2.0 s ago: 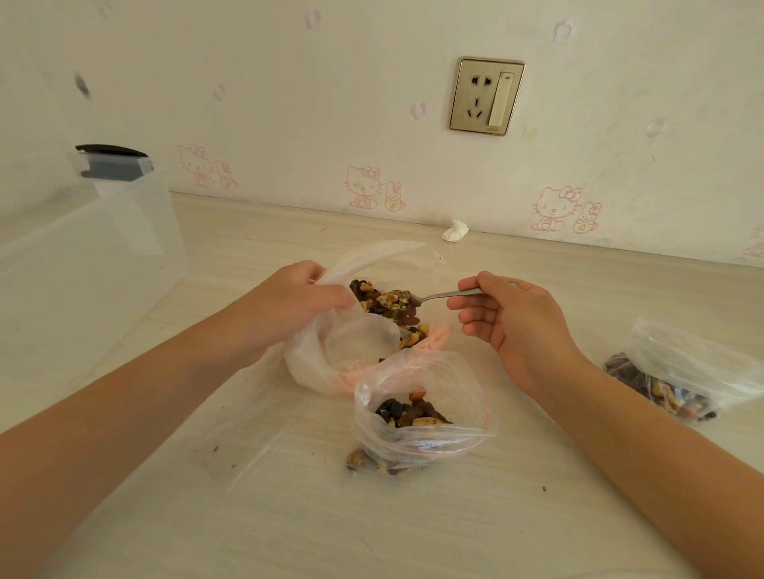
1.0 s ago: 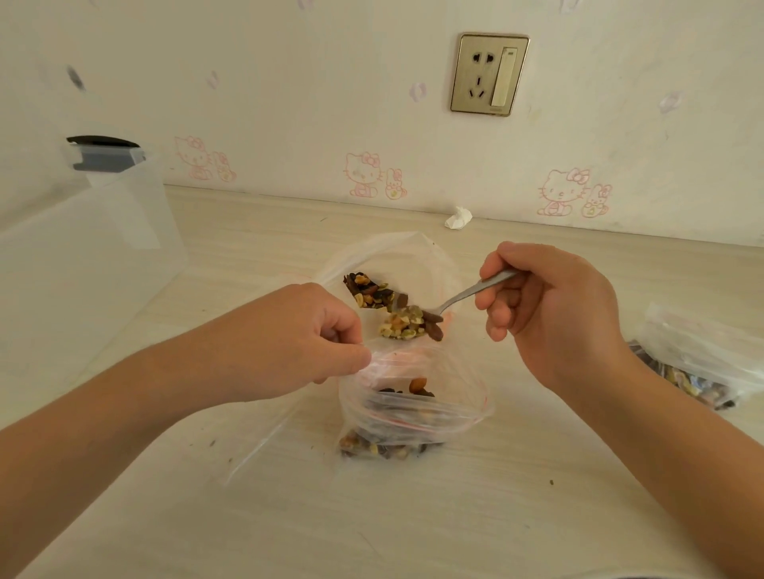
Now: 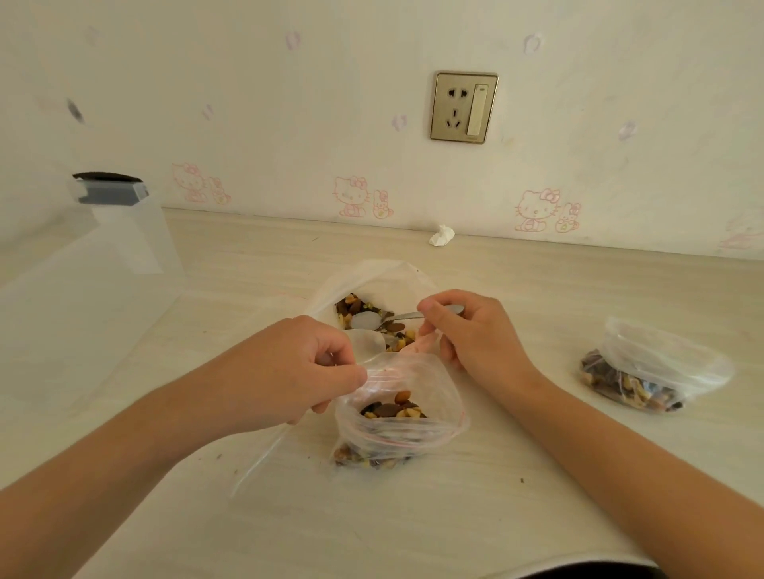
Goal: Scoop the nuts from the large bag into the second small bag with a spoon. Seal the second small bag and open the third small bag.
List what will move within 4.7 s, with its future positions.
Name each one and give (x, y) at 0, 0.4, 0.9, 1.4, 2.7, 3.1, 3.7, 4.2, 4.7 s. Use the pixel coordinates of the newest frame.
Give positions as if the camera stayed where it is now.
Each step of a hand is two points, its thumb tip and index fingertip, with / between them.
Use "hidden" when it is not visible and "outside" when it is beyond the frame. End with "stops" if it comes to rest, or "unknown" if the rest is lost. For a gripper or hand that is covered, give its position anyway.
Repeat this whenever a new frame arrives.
small zip bag full of nuts: (396, 412) (393, 413) (478, 393) (679, 415) (694, 416) stops
small clear zip bag with red seal line: (247, 451) (247, 451) hidden hidden (300, 452) (336, 468) (320, 473) (359, 484) (343, 495)
left hand: (363, 370)/(348, 389) (370, 381)/(324, 428) (432, 387)/(417, 428) (640, 400)/(634, 431) (226, 431)/(226, 435) (89, 470)/(112, 477) (271, 463)/(257, 491) (365, 484)/(364, 505) (363, 458)/(357, 467)
right hand: (426, 299)/(420, 311) (467, 292)/(472, 315) (551, 401)/(590, 423) outside (388, 420)/(415, 451) (386, 418)/(411, 449) (385, 415)/(397, 453) (378, 433)/(369, 476) (377, 434)/(357, 481)

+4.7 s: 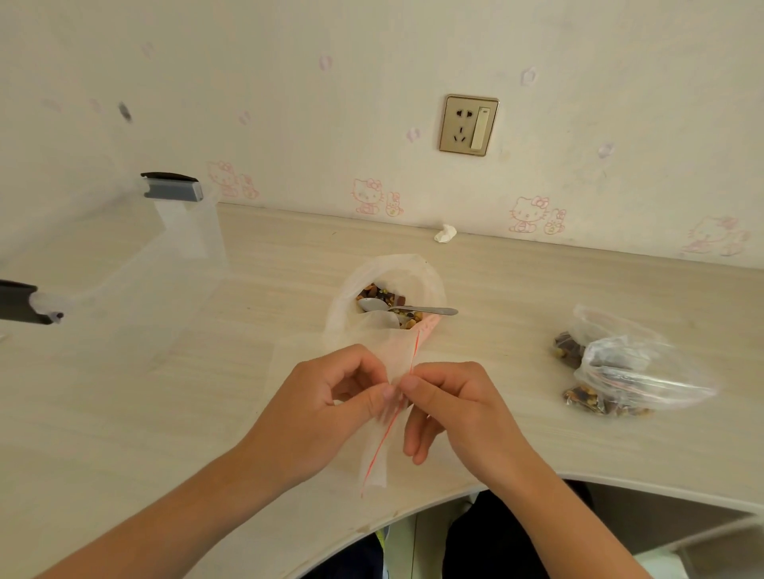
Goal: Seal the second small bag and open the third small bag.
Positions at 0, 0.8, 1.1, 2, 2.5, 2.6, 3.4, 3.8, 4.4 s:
small clear zip bag with red seal line: (382, 406) (368, 396) (374, 382) (381, 341) (382, 360) (385, 369) (382, 357) (392, 355) (383, 345)
left hand: (393, 387)/(389, 394) (371, 381)/(371, 388) (357, 362)/(357, 360) (375, 376)/(374, 382) (341, 335)/(334, 367) (330, 358)/(319, 376) (358, 350)/(353, 379) (385, 386)/(346, 345) (341, 334)/(347, 322)
right hand: (401, 374)/(388, 404) (395, 381)/(398, 401) (408, 387)/(412, 367) (425, 351)/(451, 372) (430, 378)/(408, 384) (429, 380)/(421, 396) (424, 359)/(439, 339) (445, 359)/(457, 354) (437, 368)/(449, 374)

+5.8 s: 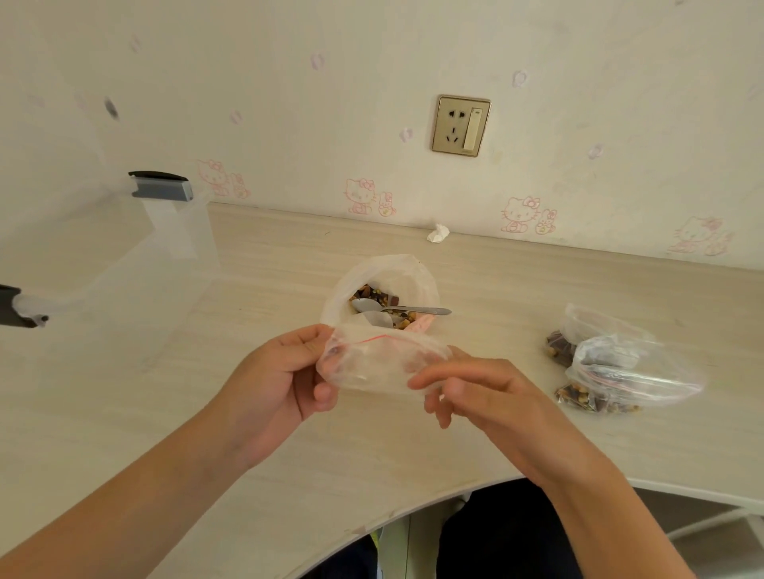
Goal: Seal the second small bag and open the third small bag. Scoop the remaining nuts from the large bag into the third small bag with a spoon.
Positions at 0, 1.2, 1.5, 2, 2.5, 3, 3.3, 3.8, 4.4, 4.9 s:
metal spoon: (401, 308) (401, 308) (401, 308) (401, 308) (401, 308) (395, 304) (399, 290) (396, 265) (417, 260) (416, 260)
large plastic bag of nuts with pink band: (382, 302) (382, 302) (382, 302) (382, 302) (382, 302) (373, 299) (372, 285) (366, 275) (370, 249) (374, 254)
small clear zip bag with red seal line: (382, 358) (378, 420) (392, 429) (390, 425) (395, 433) stops
left hand: (337, 339)/(331, 361) (367, 423)/(352, 426) (375, 454)/(383, 441) (382, 426)/(368, 424) (343, 337)/(323, 321) (330, 320)/(332, 329) (331, 302)/(333, 304) (340, 305)/(339, 313) (312, 253)/(335, 264) (362, 301)/(366, 307)
right hand: (442, 379)/(414, 382) (428, 425)/(388, 443) (384, 406)/(410, 426) (398, 442)/(401, 421) (452, 334)/(460, 316) (430, 300)/(437, 298) (428, 300)/(432, 298) (416, 252)/(402, 262) (437, 245)/(424, 256) (436, 244)/(422, 256)

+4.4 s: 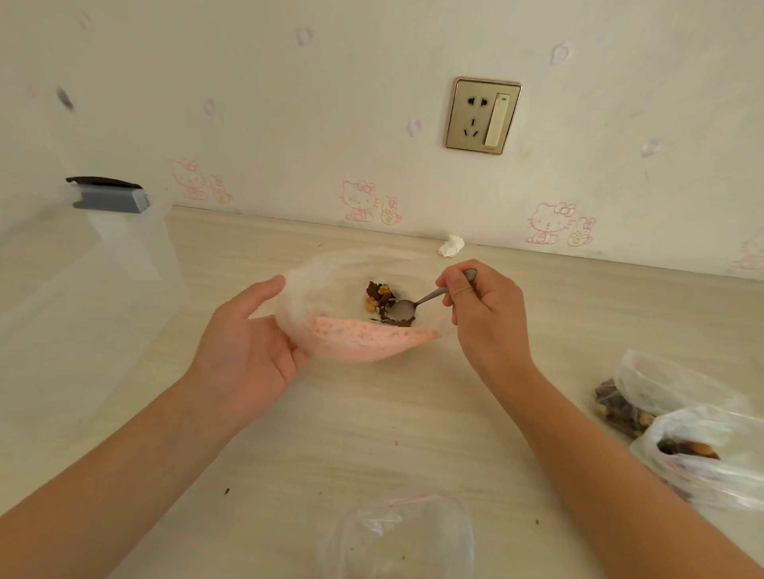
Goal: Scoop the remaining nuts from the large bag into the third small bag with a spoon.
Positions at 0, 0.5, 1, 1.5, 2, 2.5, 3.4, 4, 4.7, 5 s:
metal spoon: (430, 296) (429, 297) (401, 319) (391, 319) (410, 296) (424, 305) (419, 315) (409, 339) (441, 401) (482, 514)
large plastic bag of nuts with pink band: (362, 307) (370, 316) (342, 300) (345, 304) (349, 311) (359, 328) (359, 333) (354, 348) (355, 365) (352, 367)
left hand: (292, 286)/(324, 294) (357, 348)/(364, 351) (305, 302)/(314, 284) (308, 334)/(321, 328) (321, 342)/(318, 338) (321, 334)/(323, 330) (327, 327)/(326, 333) (323, 352)/(301, 367) (321, 370)/(316, 370) (322, 371)/(313, 377)
right hand: (454, 271)/(438, 285) (454, 270)/(435, 286) (418, 288)/(403, 311) (414, 289)/(398, 307) (430, 278)/(413, 291) (448, 272)/(432, 293) (453, 289)/(439, 298) (446, 304)/(434, 314) (490, 334)/(476, 356) (533, 405)/(521, 440)

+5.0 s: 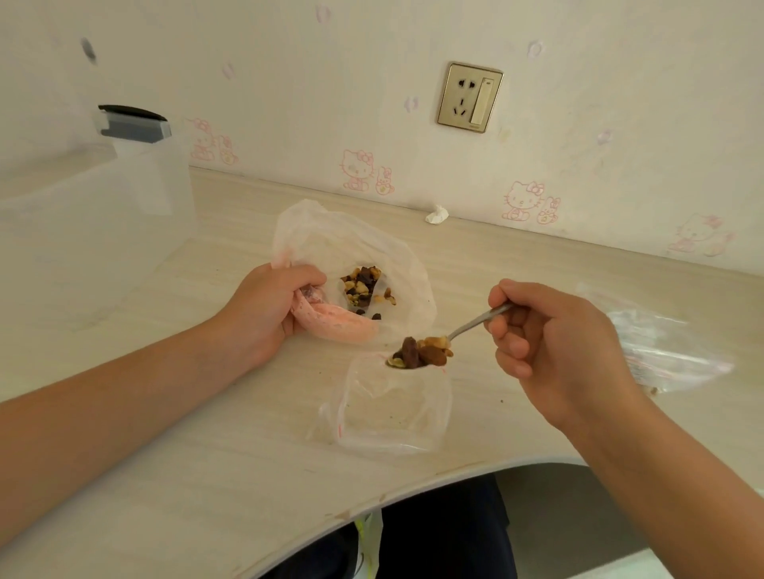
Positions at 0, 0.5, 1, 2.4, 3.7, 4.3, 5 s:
metal spoon: (461, 330) (433, 338) (452, 264) (408, 255) (395, 254) (390, 285) (397, 255)
large plastic bag of nuts with pink band: (352, 277) (352, 273) (349, 275) (361, 272) (346, 253) stops
small clear zip bag with red seal line: (389, 404) (389, 404) (389, 404) (389, 404) (364, 350) (363, 348) (366, 400)
left hand: (325, 282)/(319, 280) (324, 281)/(320, 278) (272, 256)/(272, 302) (339, 256)/(347, 264) (322, 336)/(297, 359) (322, 331)/(295, 354) (321, 263)/(293, 308)
right hand: (502, 287)/(492, 304) (467, 315)/(441, 328) (497, 234)/(473, 249) (434, 234)/(420, 244) (430, 229)/(422, 237) (403, 231)/(402, 262) (422, 217)/(407, 239)

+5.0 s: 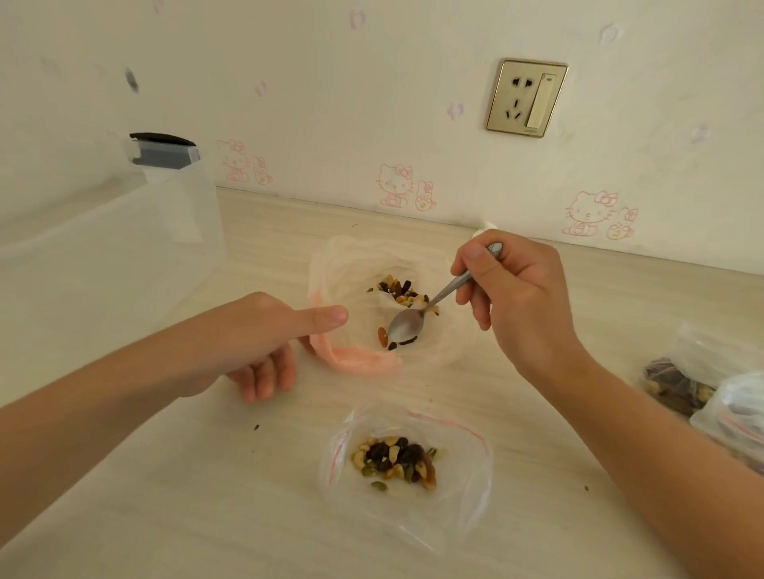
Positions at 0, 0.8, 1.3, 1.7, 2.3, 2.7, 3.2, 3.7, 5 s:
metal spoon: (444, 293) (447, 289) (437, 295) (438, 279) (438, 288) (445, 286) (433, 294) (430, 299) (437, 294)
large plastic bag of nuts with pink band: (388, 304) (379, 298) (370, 297) (371, 299) (366, 317) (360, 298) (359, 317) stops
small clear zip bag with red seal line: (406, 474) (406, 474) (406, 474) (406, 474) (406, 474) (406, 474) (406, 474) (406, 474) (405, 457)
left hand: (352, 308)/(321, 352) (328, 335)/(349, 312) (344, 327)/(352, 318) (316, 338)/(337, 310) (342, 328)/(342, 328) (322, 305)/(336, 293) (345, 321)/(344, 317) (337, 308)/(352, 304) (373, 417)/(319, 436)
right hand: (475, 246)/(456, 273) (473, 255)/(456, 277) (465, 257)/(447, 282) (472, 247)/(451, 268) (468, 254)/(448, 276) (463, 257)/(444, 280) (462, 261)/(442, 283) (461, 275)/(445, 288) (475, 263)/(466, 274)

